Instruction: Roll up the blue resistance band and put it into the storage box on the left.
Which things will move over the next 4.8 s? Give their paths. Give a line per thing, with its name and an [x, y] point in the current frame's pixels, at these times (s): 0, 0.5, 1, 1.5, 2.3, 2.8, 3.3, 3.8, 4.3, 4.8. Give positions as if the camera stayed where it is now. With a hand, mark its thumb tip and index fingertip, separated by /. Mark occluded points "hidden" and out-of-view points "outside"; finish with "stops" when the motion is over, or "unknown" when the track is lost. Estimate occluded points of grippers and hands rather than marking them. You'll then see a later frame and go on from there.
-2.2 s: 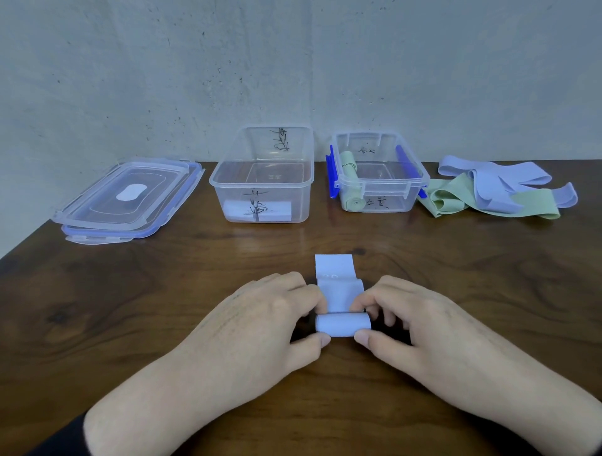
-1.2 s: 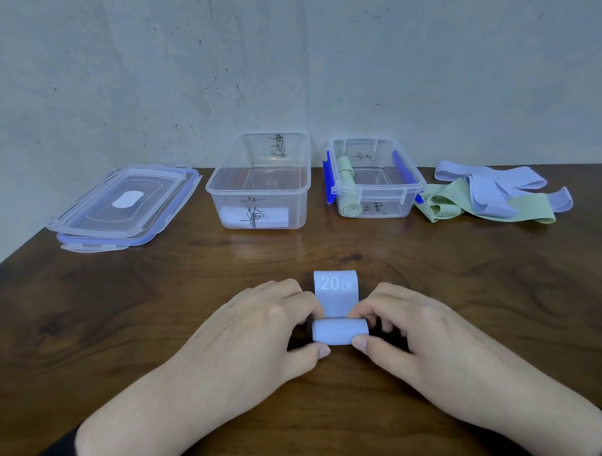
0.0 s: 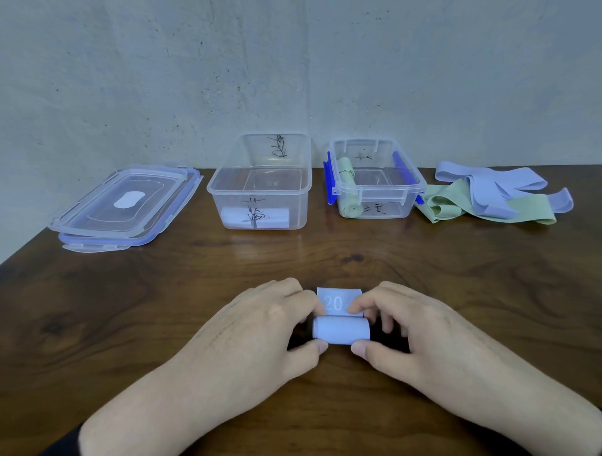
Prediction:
blue resistance band: [340, 327] [342, 328] [341, 324] [341, 312] [330, 268] [323, 273] [316, 270] [266, 152] [239, 187] [233, 190]
left hand: [337, 336]/[336, 312] [338, 330]/[335, 311] [333, 319]/[331, 307] [330, 302]/[330, 309] [325, 273]/[331, 236] [328, 283]/[340, 239] [309, 254]/[317, 222] [186, 184]/[193, 171] [192, 178]/[200, 165] [202, 181]/[208, 165]
right hand: [348, 349]/[346, 321] [351, 344]/[352, 324] [352, 335]/[350, 322] [354, 310]/[349, 309] [332, 279]/[326, 256] [323, 285]/[320, 262] [321, 269]/[314, 269] [270, 154]/[273, 163] [243, 184]/[249, 184] [226, 188]/[244, 191]

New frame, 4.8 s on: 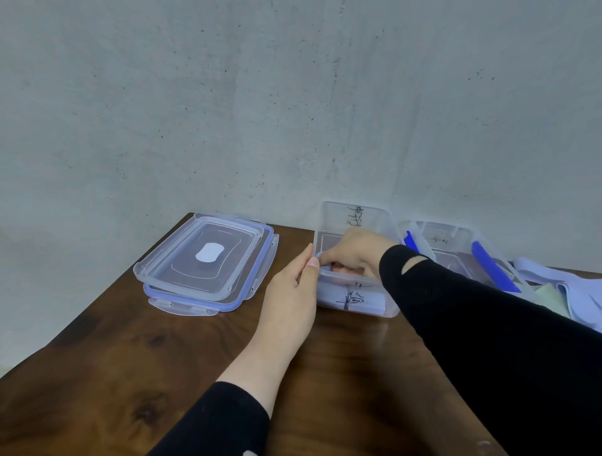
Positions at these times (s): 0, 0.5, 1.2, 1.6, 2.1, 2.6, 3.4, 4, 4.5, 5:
blue resistance band: [583, 299] [583, 299] [583, 299] [583, 299] [583, 299] outside [554, 403] [491, 403] [556, 410] [494, 455]
left hand: [311, 257]/[311, 238] [312, 256]/[311, 238] [344, 267]/[345, 271] [505, 360]/[486, 376] [554, 396]/[547, 408] [556, 395]/[549, 409] [508, 394]/[553, 405] [462, 364]/[485, 363] [501, 228]/[507, 257] [427, 356]/[433, 343]
right hand: [314, 259]/[335, 266] [321, 260]/[332, 269] [427, 302]/[456, 351] [595, 372]/[592, 381] outside outside [555, 439]/[536, 385] [508, 401]/[484, 401] [570, 410]/[542, 397] [503, 412]/[490, 374]

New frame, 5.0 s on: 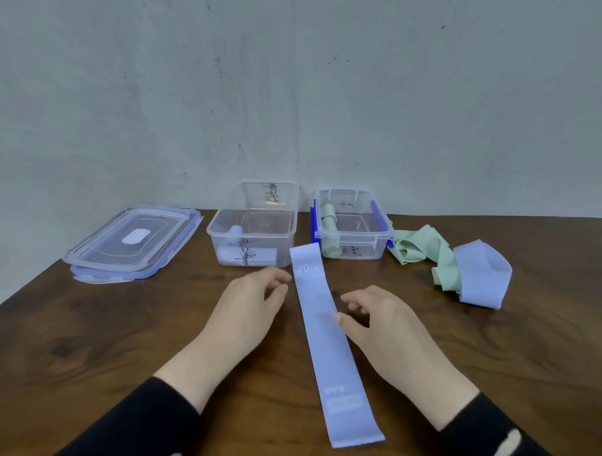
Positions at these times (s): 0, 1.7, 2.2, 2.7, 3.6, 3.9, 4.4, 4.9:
blue resistance band: [328, 343] hidden hidden hidden [319, 331] stops

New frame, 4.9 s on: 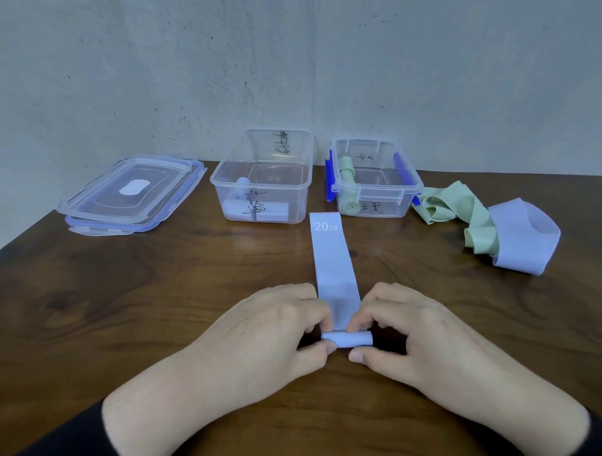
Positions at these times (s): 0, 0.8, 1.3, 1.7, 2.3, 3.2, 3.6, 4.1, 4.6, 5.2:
left hand: [343, 340]/[336, 331] [344, 343]/[336, 320] [340, 335]/[334, 311] [335, 325]/[331, 316] [337, 323]/[332, 314] [337, 325]/[332, 304] stops
right hand: [349, 358]/[356, 351] [347, 341]/[350, 337] [345, 332]/[347, 326] [344, 339]/[344, 319] [345, 336]/[346, 319] [346, 327]/[342, 318] [347, 325]/[342, 316] stops

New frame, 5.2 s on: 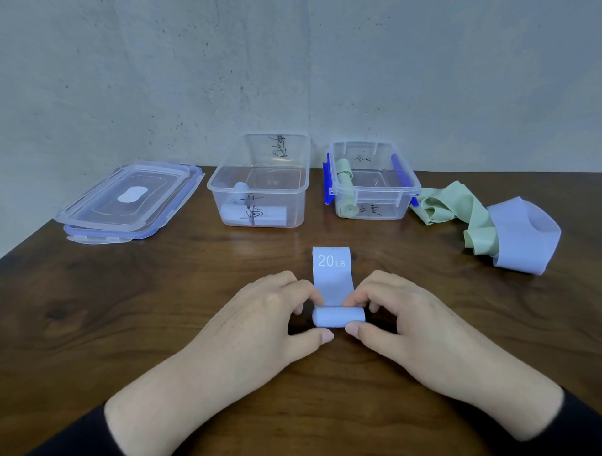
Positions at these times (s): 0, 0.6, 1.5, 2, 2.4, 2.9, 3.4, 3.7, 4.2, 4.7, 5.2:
blue resistance band: [337, 310] [337, 310] [339, 310] [338, 310] [337, 312] [337, 311] [336, 304] [335, 295] [334, 283] [327, 258] [328, 266]
left hand: [338, 328]/[331, 304] [332, 327]/[326, 306] [333, 321]/[335, 297] [333, 322]/[333, 300] [332, 321]/[333, 300] [333, 318]/[334, 293] [329, 310]/[330, 288] [325, 297]/[326, 280] [320, 269]/[323, 277] [325, 261]/[332, 234] [329, 274]/[340, 247]
right hand: [347, 327]/[345, 320] [346, 327]/[344, 320] [347, 329]/[345, 318] [346, 331]/[346, 315] [345, 333]/[342, 309] [348, 324]/[345, 309] [348, 304]/[342, 302] [341, 298]/[336, 282] [339, 282]/[330, 269] [324, 268]/[322, 252] [325, 275]/[321, 257]

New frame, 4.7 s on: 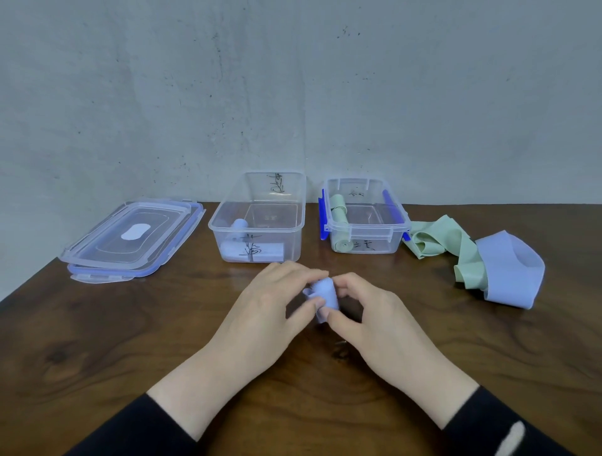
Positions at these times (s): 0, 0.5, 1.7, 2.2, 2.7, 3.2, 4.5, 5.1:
blue resistance band: [323, 297] [323, 305] [260, 197] [250, 216] [246, 215] [244, 214] [256, 211] [256, 211]
blue resistance band: [512, 270] [512, 270] hidden hidden hidden hidden [521, 261] [495, 259]
left hand: [320, 300]/[327, 273] [325, 314]/[335, 286] [194, 206]/[202, 195] [208, 207]/[217, 198] [210, 209]/[223, 199] [209, 209]/[220, 199] [429, 297]/[430, 305] [417, 290]/[422, 281]
right hand: [320, 307]/[318, 291] [322, 314]/[317, 296] [259, 194]/[266, 198] [244, 211]/[250, 213] [240, 209]/[250, 215] [239, 205]/[251, 215] [499, 277]/[522, 260] [480, 278]/[458, 251]

